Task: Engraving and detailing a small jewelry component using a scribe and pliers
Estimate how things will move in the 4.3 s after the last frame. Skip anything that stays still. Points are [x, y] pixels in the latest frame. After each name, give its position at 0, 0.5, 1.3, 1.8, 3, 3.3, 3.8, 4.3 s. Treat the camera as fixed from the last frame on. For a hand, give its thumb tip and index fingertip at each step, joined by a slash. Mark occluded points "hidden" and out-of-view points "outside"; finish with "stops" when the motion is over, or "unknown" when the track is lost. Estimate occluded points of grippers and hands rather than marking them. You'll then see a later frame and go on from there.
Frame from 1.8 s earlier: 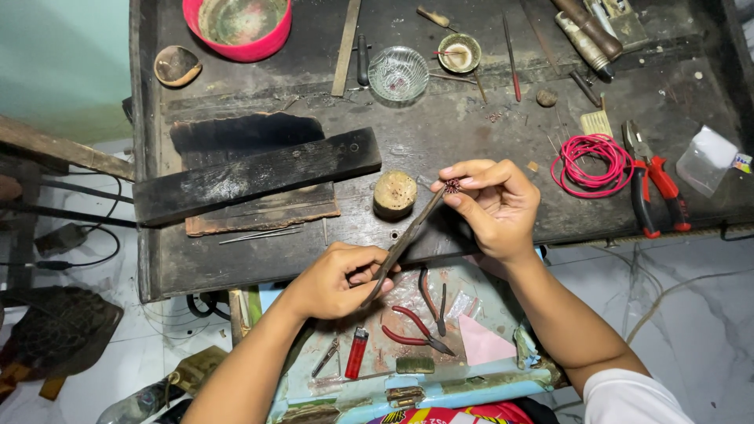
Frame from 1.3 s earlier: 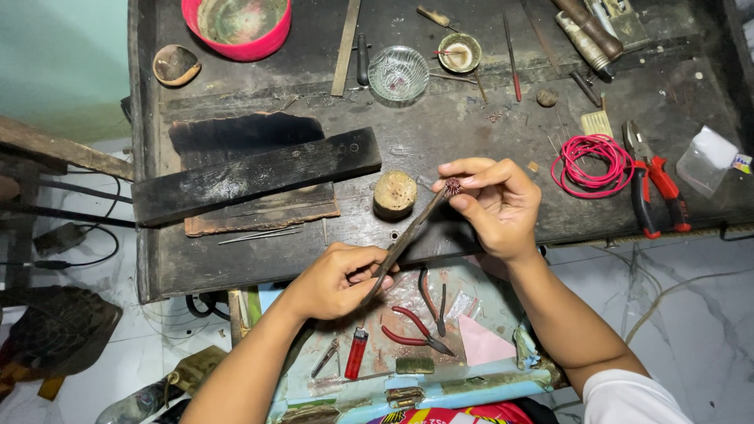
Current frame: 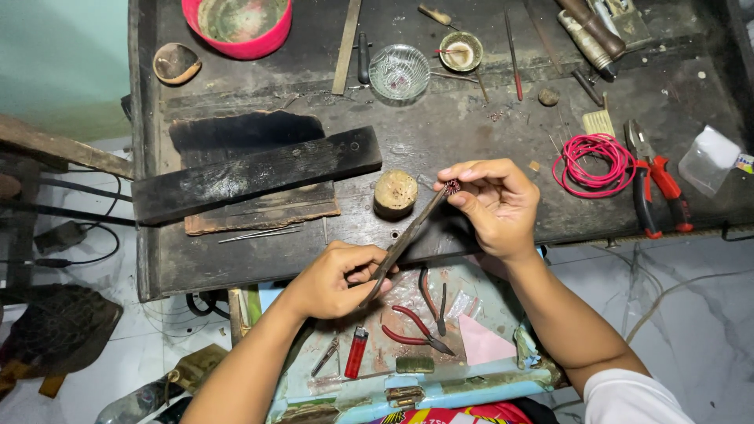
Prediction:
long dark metal shears: [403, 240] [402, 243] [402, 243] [401, 245] [356, 235] [350, 237] stops
small copper jewelry piece: [452, 186] [452, 186] [453, 187] [452, 186] [438, 237] [428, 249] [424, 233] [441, 220]
left hand: [392, 284]/[389, 279] [394, 280]/[394, 279] [393, 285]/[393, 280] [391, 285]/[391, 279] [327, 254]/[329, 227] [416, 331]/[422, 320] [432, 331]/[428, 330] [440, 348]/[433, 332]
right hand: [452, 195]/[466, 180] [451, 193]/[461, 184] [452, 193]/[468, 183] [449, 195]/[464, 186] [442, 238]/[433, 228] [432, 242]/[421, 247] [427, 242]/[421, 226] [437, 232]/[442, 213]

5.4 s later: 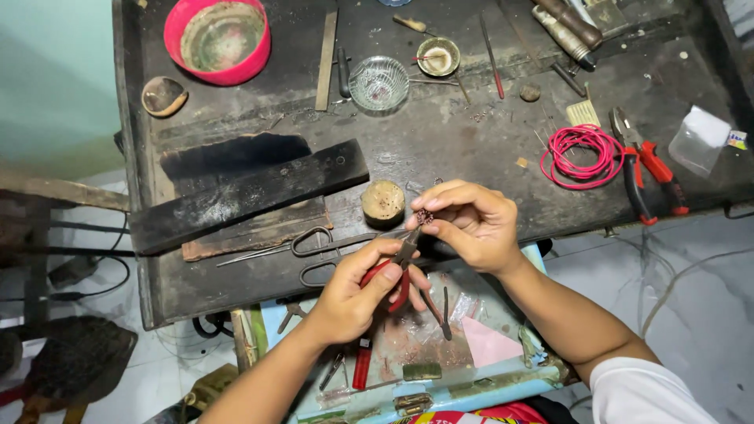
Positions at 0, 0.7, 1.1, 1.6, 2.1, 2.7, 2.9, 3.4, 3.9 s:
left hand: [398, 269]/[417, 257] [393, 263]/[413, 272] [395, 264]/[410, 281] [394, 264]/[407, 282] [393, 263]/[406, 281] [395, 266]/[414, 272] [394, 264]/[416, 270] [391, 264]/[407, 277] [394, 265]/[414, 275]
right hand: [423, 226]/[428, 210] [418, 229]/[424, 214] [416, 231]/[424, 219] [417, 230]/[422, 220] [417, 230]/[423, 218] [426, 222]/[424, 213] [424, 223]/[422, 213] [416, 231]/[412, 214] [419, 226]/[410, 213]

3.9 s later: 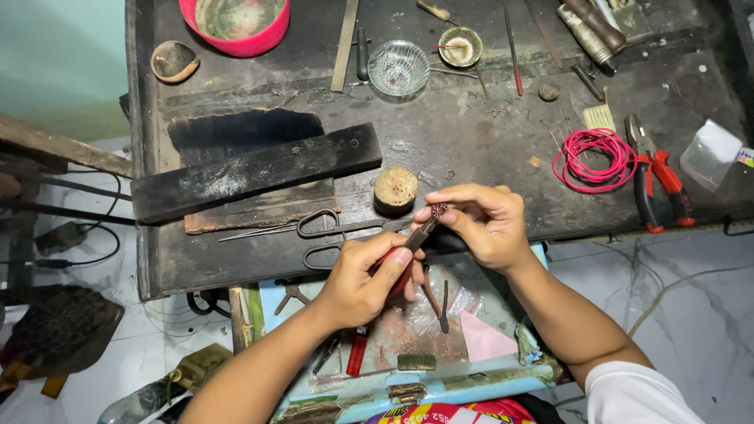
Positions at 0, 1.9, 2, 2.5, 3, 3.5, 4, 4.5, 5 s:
small pliers with thin red handles: [408, 252] hidden [382, 254] [388, 256] [391, 257] [399, 255] [407, 256] [401, 259] [400, 256]
small copper jewelry piece: [438, 210] [441, 217] [439, 216] [436, 221] [439, 222] [438, 223] [427, 224] stops
right hand: [435, 214]/[427, 201] [443, 228]/[429, 205] [442, 227]/[428, 204] [436, 234]/[430, 211] [442, 231]/[430, 213] [439, 233]/[433, 214] [429, 230]/[426, 215] stops

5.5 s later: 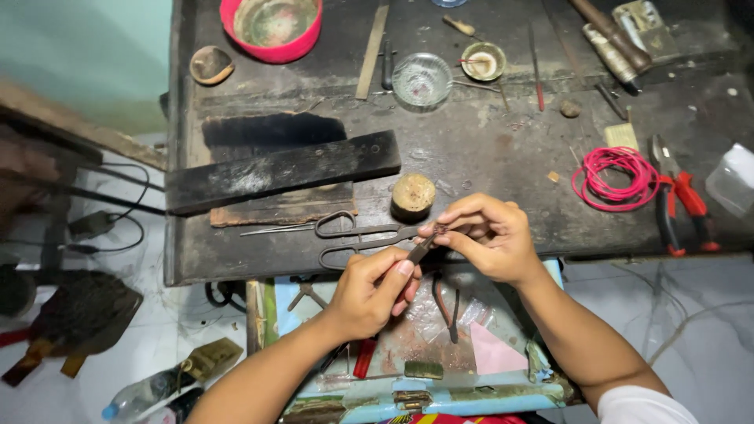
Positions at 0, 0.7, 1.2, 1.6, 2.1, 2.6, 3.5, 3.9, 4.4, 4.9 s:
right hand: [437, 236]/[440, 222] [448, 228]/[454, 215] [440, 233]/[441, 217] [436, 230]/[432, 216] [435, 235]/[433, 220] [432, 238]/[435, 225] [437, 231]/[429, 219] [435, 232]/[429, 219] [437, 235]/[434, 225] [436, 234]/[433, 224]

